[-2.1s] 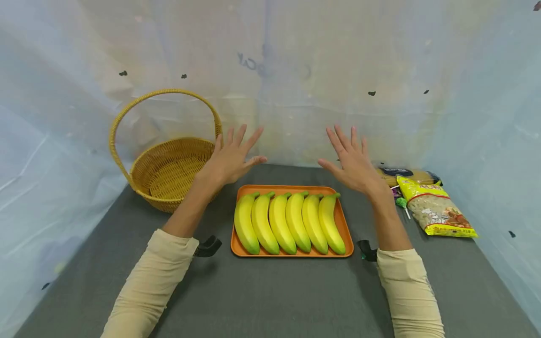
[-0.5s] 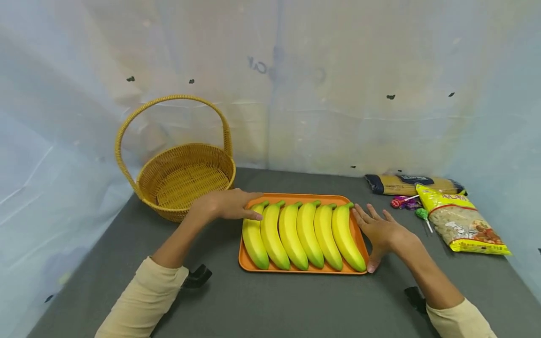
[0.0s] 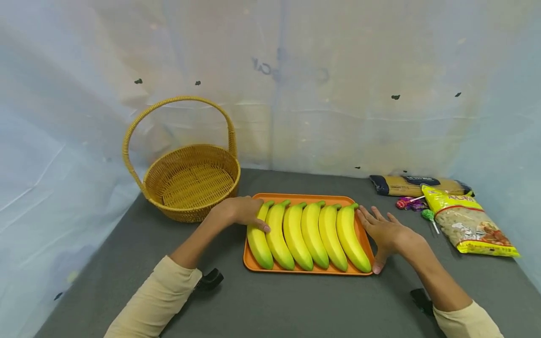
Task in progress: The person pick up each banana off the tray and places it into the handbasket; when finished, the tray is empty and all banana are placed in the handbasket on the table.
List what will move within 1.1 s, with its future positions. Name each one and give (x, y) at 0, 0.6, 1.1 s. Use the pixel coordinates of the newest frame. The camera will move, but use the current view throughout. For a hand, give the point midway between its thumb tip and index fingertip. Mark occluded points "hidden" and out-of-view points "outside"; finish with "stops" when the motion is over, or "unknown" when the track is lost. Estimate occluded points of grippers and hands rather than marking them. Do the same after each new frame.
yellow banana: (257, 237) (261, 210) (217, 156)
left hand: (263, 220) (266, 195) (213, 146)

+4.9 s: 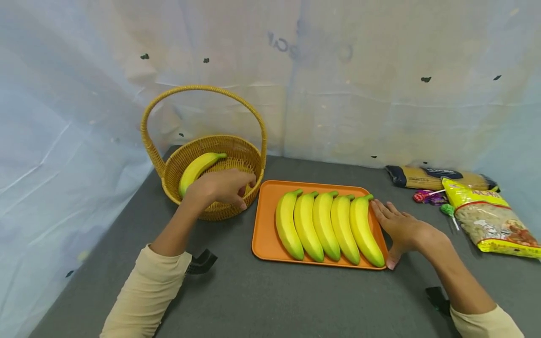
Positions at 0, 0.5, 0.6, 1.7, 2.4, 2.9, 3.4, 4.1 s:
yellow banana: (285, 224) (285, 224) (285, 224) (281, 197) (211, 156) (204, 176) (205, 176) (201, 195)
left hand: (247, 199) (272, 187) (288, 192) (286, 176) (216, 141) (209, 163) (209, 166) (246, 162)

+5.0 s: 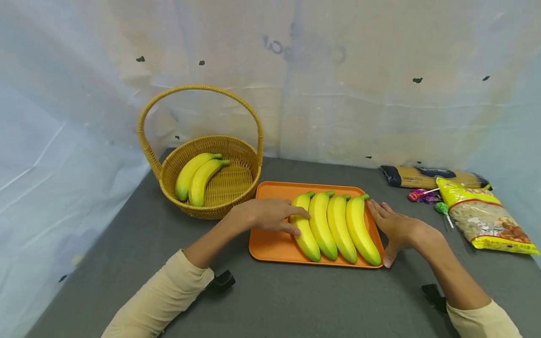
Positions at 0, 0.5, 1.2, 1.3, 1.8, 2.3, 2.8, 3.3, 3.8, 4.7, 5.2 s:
yellow banana: (302, 226) (284, 214) (237, 176) (229, 173) (220, 177) (221, 177) (218, 179) stops
yellow banana: (320, 225) (320, 225) (320, 225) (320, 225) (320, 225) (320, 225) (320, 225) (320, 225) (305, 215) (200, 150) (189, 154)
left hand: (303, 227) (291, 216) (237, 177) (229, 173) (217, 180) (217, 187) (238, 166) (309, 209) (311, 233) (204, 149) (180, 155)

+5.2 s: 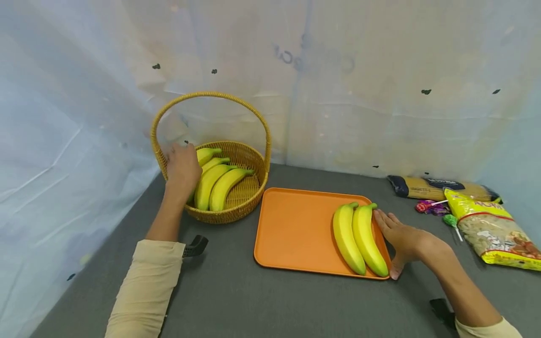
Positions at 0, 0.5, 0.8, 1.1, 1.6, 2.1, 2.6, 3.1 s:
yellow banana: (198, 158) (201, 156) (195, 161) (189, 167) (189, 167) (189, 167) (189, 167) hidden
yellow banana: (344, 238) (344, 238) (344, 238) (344, 238) (344, 238) (314, 223) (248, 187) (202, 175)
left hand: (189, 159) (193, 159) (221, 169) (270, 203) (344, 244) (317, 234) (251, 186) (205, 166)

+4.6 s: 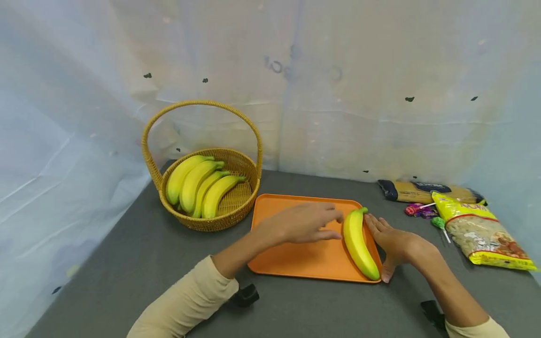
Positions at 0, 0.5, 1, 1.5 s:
yellow banana: (355, 244) (344, 240) (334, 234) (309, 214)
left hand: (338, 234) (350, 259) (342, 254) (304, 213)

